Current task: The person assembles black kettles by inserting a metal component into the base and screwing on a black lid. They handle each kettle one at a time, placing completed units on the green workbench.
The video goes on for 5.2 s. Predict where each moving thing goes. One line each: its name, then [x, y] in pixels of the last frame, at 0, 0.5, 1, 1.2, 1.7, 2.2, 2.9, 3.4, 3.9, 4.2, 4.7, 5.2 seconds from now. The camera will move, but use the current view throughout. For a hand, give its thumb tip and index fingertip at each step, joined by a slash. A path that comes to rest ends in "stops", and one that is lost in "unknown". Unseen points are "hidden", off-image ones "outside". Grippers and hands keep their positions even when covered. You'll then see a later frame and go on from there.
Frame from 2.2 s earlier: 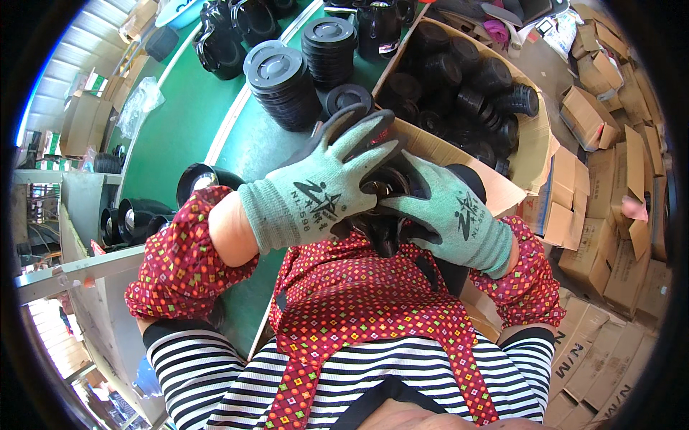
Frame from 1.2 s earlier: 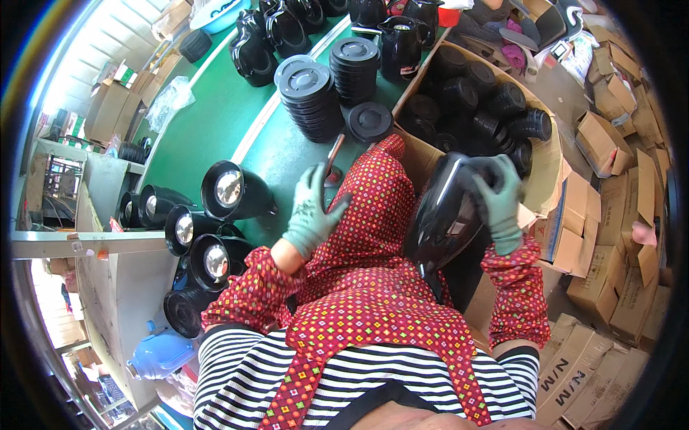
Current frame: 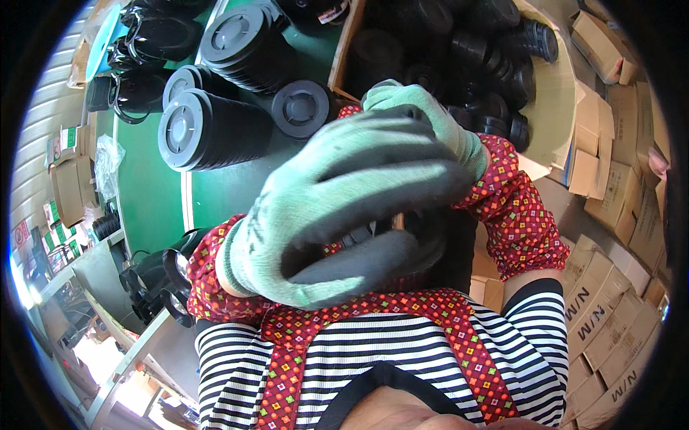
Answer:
black kettle: [404, 245] [403, 253] [399, 253] [398, 253] [394, 253] [420, 260] [383, 228] [442, 227] [395, 255] [395, 242] [319, 222] [118, 144]
metal T-handle wrench: [388, 224] [428, 232] [415, 224] [411, 221] [401, 215] [425, 209] [400, 219] [392, 274] [278, 192] [272, 184] [270, 193] [270, 193]
left hand: [388, 249]/[437, 183] [369, 277]/[404, 265] [454, 308]/[479, 211] [443, 243]/[444, 154] [391, 155]/[405, 117] [387, 242]/[404, 217] [486, 285]/[499, 242] [432, 315]/[439, 271] [302, 187]/[302, 151] [314, 170]/[296, 135] [284, 316]/[267, 281] [112, 166]/[117, 160]
right hand: [380, 136]/[367, 110] [404, 190]/[399, 163] [399, 191]/[381, 159] [399, 203]/[384, 166] [429, 244]/[424, 191] [348, 159]/[308, 159] [374, 198]/[386, 229] [423, 181]/[416, 149] [413, 272]/[395, 215] [422, 233]/[423, 193] [351, 155]/[295, 159] [315, 198]/[302, 179]

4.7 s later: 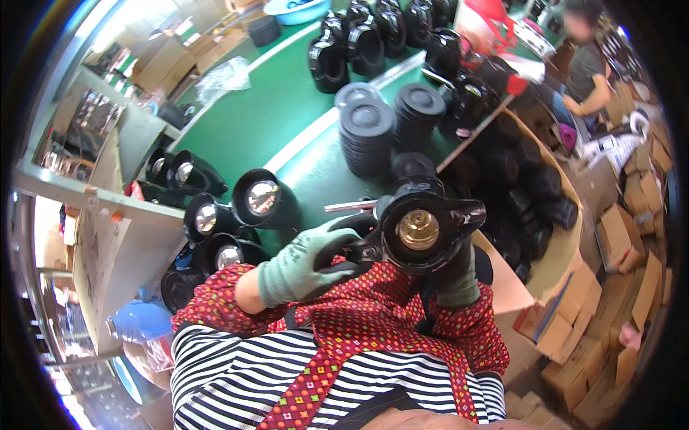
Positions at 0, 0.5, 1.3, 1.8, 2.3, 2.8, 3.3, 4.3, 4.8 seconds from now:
black kettle: [418, 229] [278, 77] [296, 65] stops
black kettle: [196, 174] [196, 174] [196, 174] [200, 174] [264, 118] [447, 251] [406, 268] [389, 242] [413, 266]
round black screw-on lid: [413, 168] [413, 168] [413, 168] [413, 168] [413, 168] [413, 168] [413, 168] [461, 222] [470, 283]
left hand: [352, 274]/[364, 240] [261, 83]/[263, 85] [224, 111]/[210, 110] [202, 180]/[195, 168] [248, 168]/[261, 142] [394, 203]/[424, 147] [391, 256]/[399, 211] [379, 248]/[384, 213] [393, 256]/[401, 222]
right hand: [455, 205]/[423, 189] [392, 228]/[394, 211] [398, 231]/[396, 218] [393, 227]/[391, 213] [390, 184]/[409, 127] [493, 279]/[481, 241] [459, 279]/[434, 249] [460, 243]/[475, 192] [457, 316]/[490, 249]

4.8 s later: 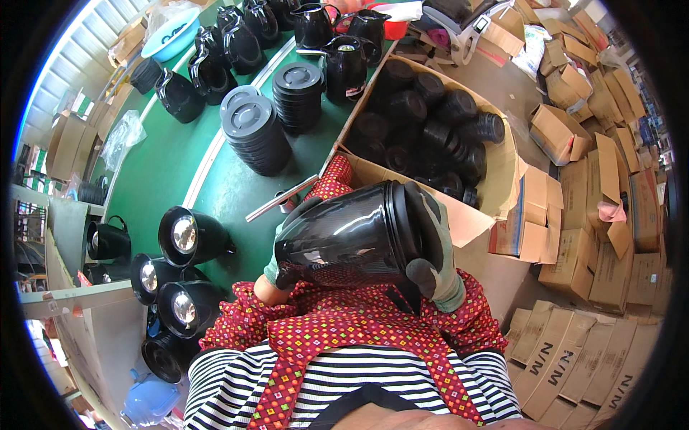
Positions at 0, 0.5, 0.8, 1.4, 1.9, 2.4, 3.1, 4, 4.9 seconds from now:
black kettle: [342, 239] [357, 241] [365, 239] [367, 249] [363, 234] [359, 214] [351, 240] [324, 242] [408, 234]
round black screw-on lid: [405, 231] [430, 240] [433, 243] [431, 246] [429, 240] [417, 226] hidden hidden [433, 197]
left hand: [326, 237]/[320, 202] [313, 224]/[298, 176] [328, 233]/[306, 174] [331, 238]/[297, 171] [327, 235]/[299, 168] [318, 201]/[321, 174] [324, 275]/[349, 209] [320, 246]/[323, 200] [302, 239]/[291, 208]
right hand: [403, 270]/[412, 189] [435, 221]/[414, 197] [428, 227]/[402, 195] [436, 201]/[387, 204] [443, 212]/[404, 184] [424, 205]/[399, 184] [368, 272]/[357, 223] [349, 269]/[330, 213] [418, 197]/[423, 183]

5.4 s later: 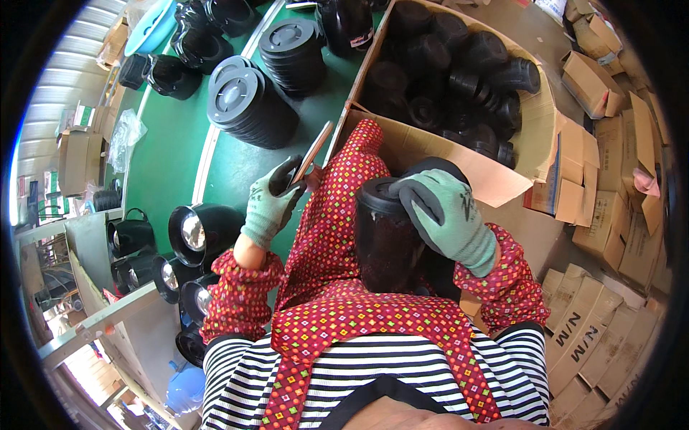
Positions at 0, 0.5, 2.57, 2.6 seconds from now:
metal T-handle wrench: [311, 161] [428, 56] [394, 117] [371, 110]
black kettle: [389, 234] [401, 218] stops
round black screw-on lid: [385, 195] [398, 203] [404, 190] [404, 190]
left hand: [302, 185]/[295, 156] [383, 174]/[392, 120] [354, 140]/[345, 137] [333, 139]/[328, 137]
right hand: [401, 200]/[402, 188] [388, 143]/[379, 119] [432, 180]/[428, 131] [428, 191]/[429, 138]

